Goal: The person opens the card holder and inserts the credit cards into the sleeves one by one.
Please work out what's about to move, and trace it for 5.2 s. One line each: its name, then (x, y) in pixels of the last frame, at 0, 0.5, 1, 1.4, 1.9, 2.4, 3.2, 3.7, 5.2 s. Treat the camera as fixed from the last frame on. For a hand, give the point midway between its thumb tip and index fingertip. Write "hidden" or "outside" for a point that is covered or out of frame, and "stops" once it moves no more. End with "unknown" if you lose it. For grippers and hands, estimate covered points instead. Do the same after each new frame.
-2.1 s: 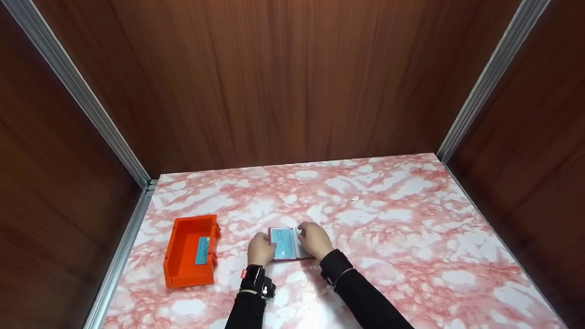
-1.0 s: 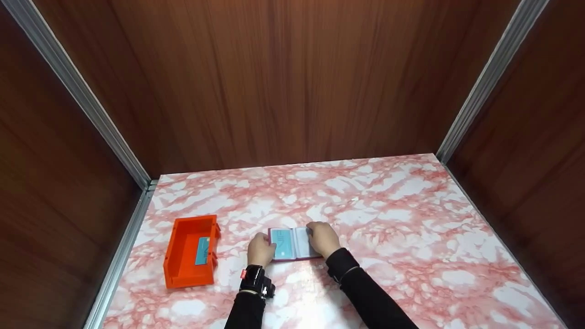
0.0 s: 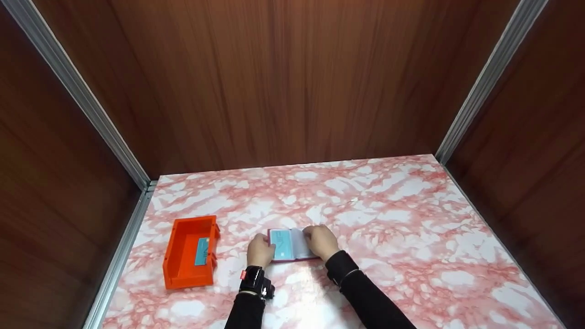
right hand: (310, 233) (305, 235) (299, 237) (294, 236) (291, 238) (291, 238) (291, 236) (302, 228) (313, 238)

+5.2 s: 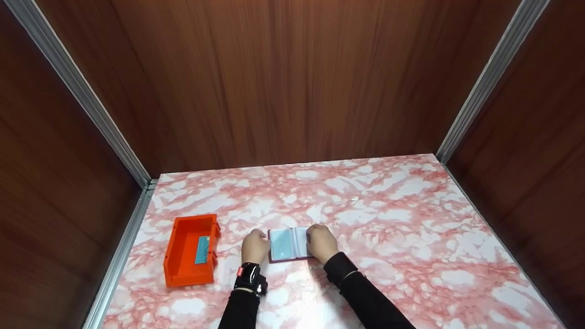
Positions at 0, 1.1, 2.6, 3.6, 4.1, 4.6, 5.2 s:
left hand: (272, 235) (212, 213) (208, 248) (208, 247) (207, 248) (204, 248) (203, 244)

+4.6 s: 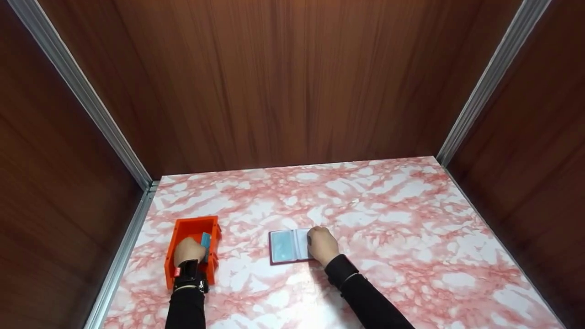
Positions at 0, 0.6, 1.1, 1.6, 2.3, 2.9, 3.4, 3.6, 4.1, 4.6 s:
teal VIP credit card: (205, 247) (204, 246) (204, 244) (202, 239) (200, 222) (215, 217) (235, 218) (244, 221) (265, 229) (284, 233)
left hand: (205, 249) (204, 246) (201, 243) (198, 237) (194, 219) (211, 213) (230, 216) (239, 219) (261, 226) (279, 230)
right hand: (316, 240) (316, 240) (316, 239) (315, 239) (315, 239) (314, 239) (313, 232) (312, 230) (309, 228) (303, 226)

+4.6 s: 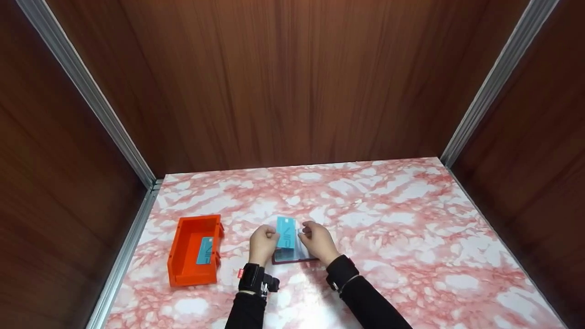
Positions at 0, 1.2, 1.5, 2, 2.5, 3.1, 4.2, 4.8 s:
teal VIP credit card: (286, 233) (296, 233) (296, 233) (302, 235) (303, 240) stops
left hand: (282, 230) (293, 233) (293, 233) (280, 234) (278, 240) stops

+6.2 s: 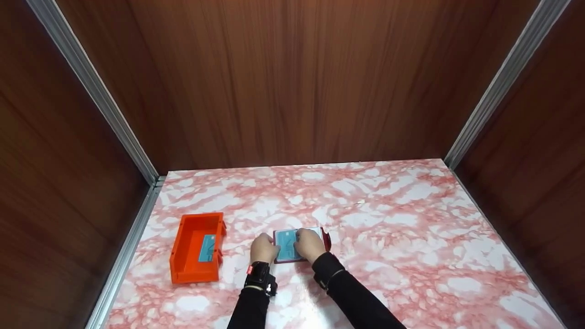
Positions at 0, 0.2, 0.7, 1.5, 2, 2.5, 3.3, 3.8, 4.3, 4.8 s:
right hand: (302, 236) (301, 238) (301, 236) (312, 225) (317, 225) (318, 228) (318, 232) (316, 235) (310, 235) (302, 237)

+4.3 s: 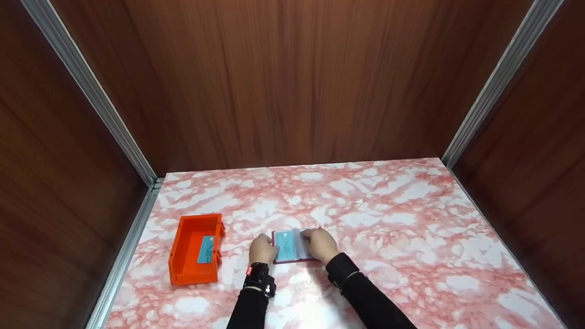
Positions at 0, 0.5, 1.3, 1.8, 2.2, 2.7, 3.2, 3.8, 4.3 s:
right hand: (308, 235) (301, 237) (294, 238) (293, 239) (295, 239) (294, 239) (298, 230) (310, 230) (312, 236)

